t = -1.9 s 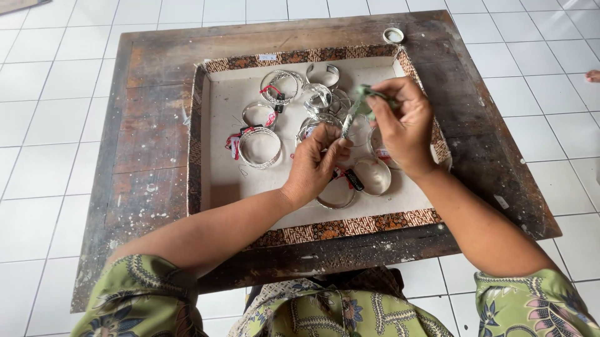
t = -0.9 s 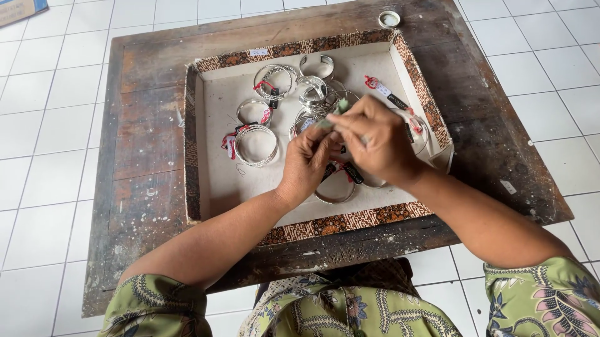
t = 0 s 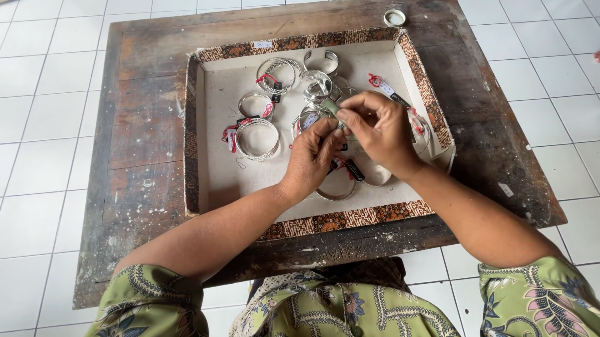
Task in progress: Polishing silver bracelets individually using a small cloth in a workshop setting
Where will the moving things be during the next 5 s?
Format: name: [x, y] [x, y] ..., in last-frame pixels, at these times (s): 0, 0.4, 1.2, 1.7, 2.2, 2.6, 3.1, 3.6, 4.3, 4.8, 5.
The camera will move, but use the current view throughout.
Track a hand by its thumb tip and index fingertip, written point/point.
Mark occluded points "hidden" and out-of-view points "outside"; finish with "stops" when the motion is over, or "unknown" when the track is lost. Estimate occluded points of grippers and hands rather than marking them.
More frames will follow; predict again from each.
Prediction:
small green polishing cloth: [329, 107] [326, 118] [330, 114] [324, 120] [336, 103] [327, 120] [337, 101] [349, 105] [348, 103] [338, 104] [334, 105]
right hand: [340, 111]/[337, 113] [336, 118]/[334, 118] [343, 112]/[340, 113] [336, 122]/[335, 121] [345, 105]/[342, 110] [341, 121]/[339, 120] [347, 106]/[343, 111] [353, 98]/[351, 102] [354, 97]/[351, 103] [349, 109]/[348, 114] [346, 106]/[342, 111]

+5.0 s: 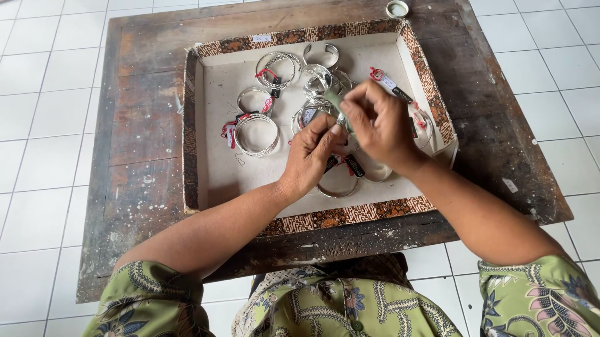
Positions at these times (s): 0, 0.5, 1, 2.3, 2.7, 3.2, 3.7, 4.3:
small green polishing cloth: [335, 100] [352, 99] [353, 102] [345, 104] [353, 90] [358, 82] [351, 98] [331, 112]
narrow engraved silver bracelet: [340, 120] [346, 116] [345, 115] [343, 117] [357, 114] [351, 105] [349, 111] [342, 121]
left hand: [340, 126]/[347, 137] [342, 128]/[348, 139] [342, 127]/[349, 136] [342, 124]/[349, 136] [344, 128]/[354, 123] [343, 129]/[347, 129] [342, 129]/[350, 131] [338, 126]/[345, 132]
right hand: [347, 101]/[343, 106] [356, 91]/[354, 100] [354, 93]/[351, 99] [355, 99]/[348, 101] [359, 95]/[350, 85] [365, 93]/[357, 84] [357, 93]/[353, 90] [344, 106]/[335, 106]

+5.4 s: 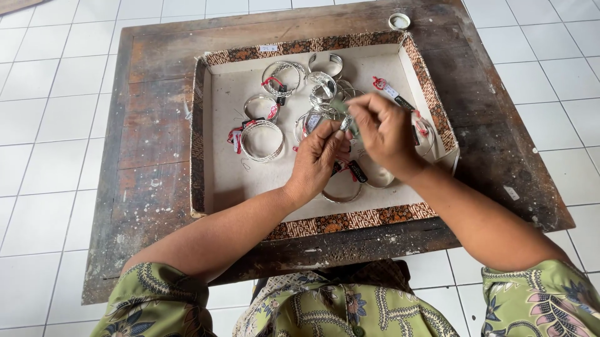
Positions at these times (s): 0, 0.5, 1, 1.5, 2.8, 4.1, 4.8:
small green polishing cloth: [338, 106] [350, 108] [356, 119] [344, 115] [358, 106] [328, 128] [338, 116]
right hand: [354, 108]/[344, 109] [360, 102]/[351, 105] [362, 106]/[351, 102] [353, 117]/[339, 105] [366, 95]/[358, 89] [342, 125]/[325, 120] [352, 115]/[333, 108]

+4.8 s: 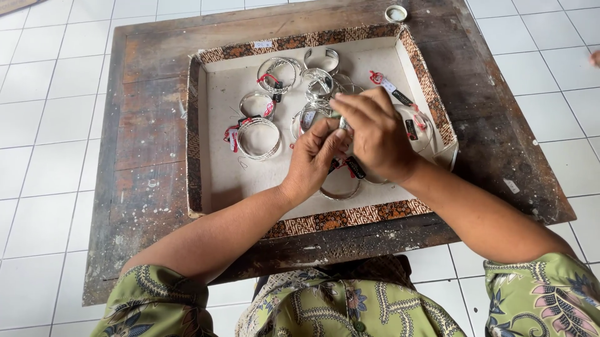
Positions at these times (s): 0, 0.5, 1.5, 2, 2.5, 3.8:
small green polishing cloth: [335, 113] [347, 126] [345, 131] [343, 133] [348, 142] [351, 133]
narrow engraved silver bracelet: [343, 123] [342, 114] [339, 122] [334, 115] [336, 113] [338, 121]
left hand: [341, 133]/[348, 135] [340, 128]/[347, 127] [337, 129]/[345, 128] [333, 123]/[322, 85] [338, 126]/[331, 90] [350, 136]/[334, 95]
right hand: [349, 112]/[329, 105] [352, 107]/[335, 98] [352, 115]/[334, 105] [340, 120]/[345, 110] [347, 123]/[346, 113] [340, 128]/[342, 114]

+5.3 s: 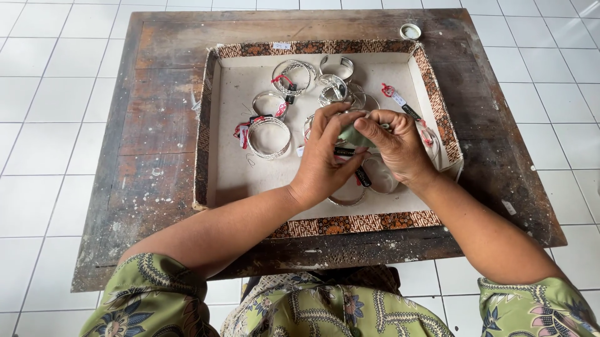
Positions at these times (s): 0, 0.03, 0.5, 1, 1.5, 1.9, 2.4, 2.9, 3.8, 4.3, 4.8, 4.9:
small green polishing cloth: [354, 137] [355, 137] [349, 136] [351, 131] [379, 106] [366, 123] [368, 122] [371, 111] [354, 127] [356, 137] [358, 130] [357, 131]
narrow engraved silver bracelet: [354, 116] [355, 116] [347, 119] [346, 116] [328, 95] [319, 98] hidden hidden [310, 102] stops
wide silver cuff bracelet: [332, 88] [332, 88] [332, 88] [332, 88] [328, 91] [325, 93] [321, 96] [327, 110] [363, 134] [363, 134] [356, 147] [358, 151]
left hand: [365, 151]/[361, 110] [365, 150]/[360, 109] [355, 148]/[356, 100] [349, 145]/[352, 96] [330, 118]/[337, 81] [318, 121]/[330, 102] [327, 118]/[326, 114] [331, 106]/[333, 93] [374, 160]/[361, 110] [376, 161]/[360, 116] [363, 147]/[359, 138] [359, 143]/[361, 138]
right hand: [352, 122]/[360, 141] [353, 121]/[361, 139] [353, 121]/[358, 143] [350, 118]/[349, 136] [383, 91]/[373, 105] [363, 114]/[373, 123] [373, 116]/[384, 123] [372, 101]/[370, 102] [353, 122]/[360, 119] [350, 132]/[360, 123] [358, 124]/[355, 123] [361, 125]/[359, 125]

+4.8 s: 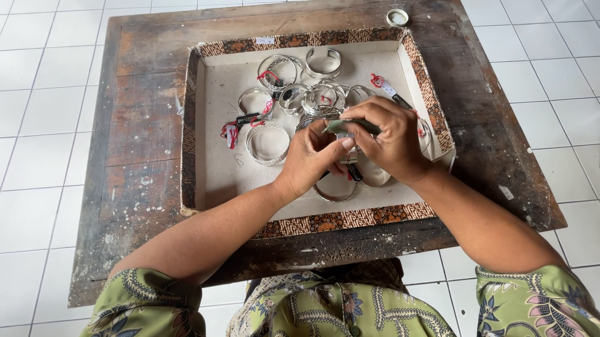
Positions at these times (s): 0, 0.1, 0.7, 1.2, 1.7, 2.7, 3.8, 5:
small green polishing cloth: [345, 125] [344, 126] [348, 134] [346, 129] [348, 122] [361, 147] [352, 133] [371, 156]
wide silver cuff bracelet: [345, 142] [347, 147] [352, 136] [347, 134] [347, 142] [355, 129] [361, 136] [357, 137]
left hand: [351, 142]/[348, 132] [346, 139]/[349, 133] [364, 162]/[349, 114] [356, 156]/[342, 120] [349, 143]/[348, 128] [348, 138]/[365, 117] [353, 146]/[368, 128] [357, 153]/[363, 116]
right hand: [345, 119]/[341, 118] [347, 120]/[345, 120] [338, 126]/[340, 111] [341, 121]/[348, 99] [346, 116]/[347, 116] [353, 138]/[347, 133] [339, 130]/[342, 118] [337, 137]/[341, 130]

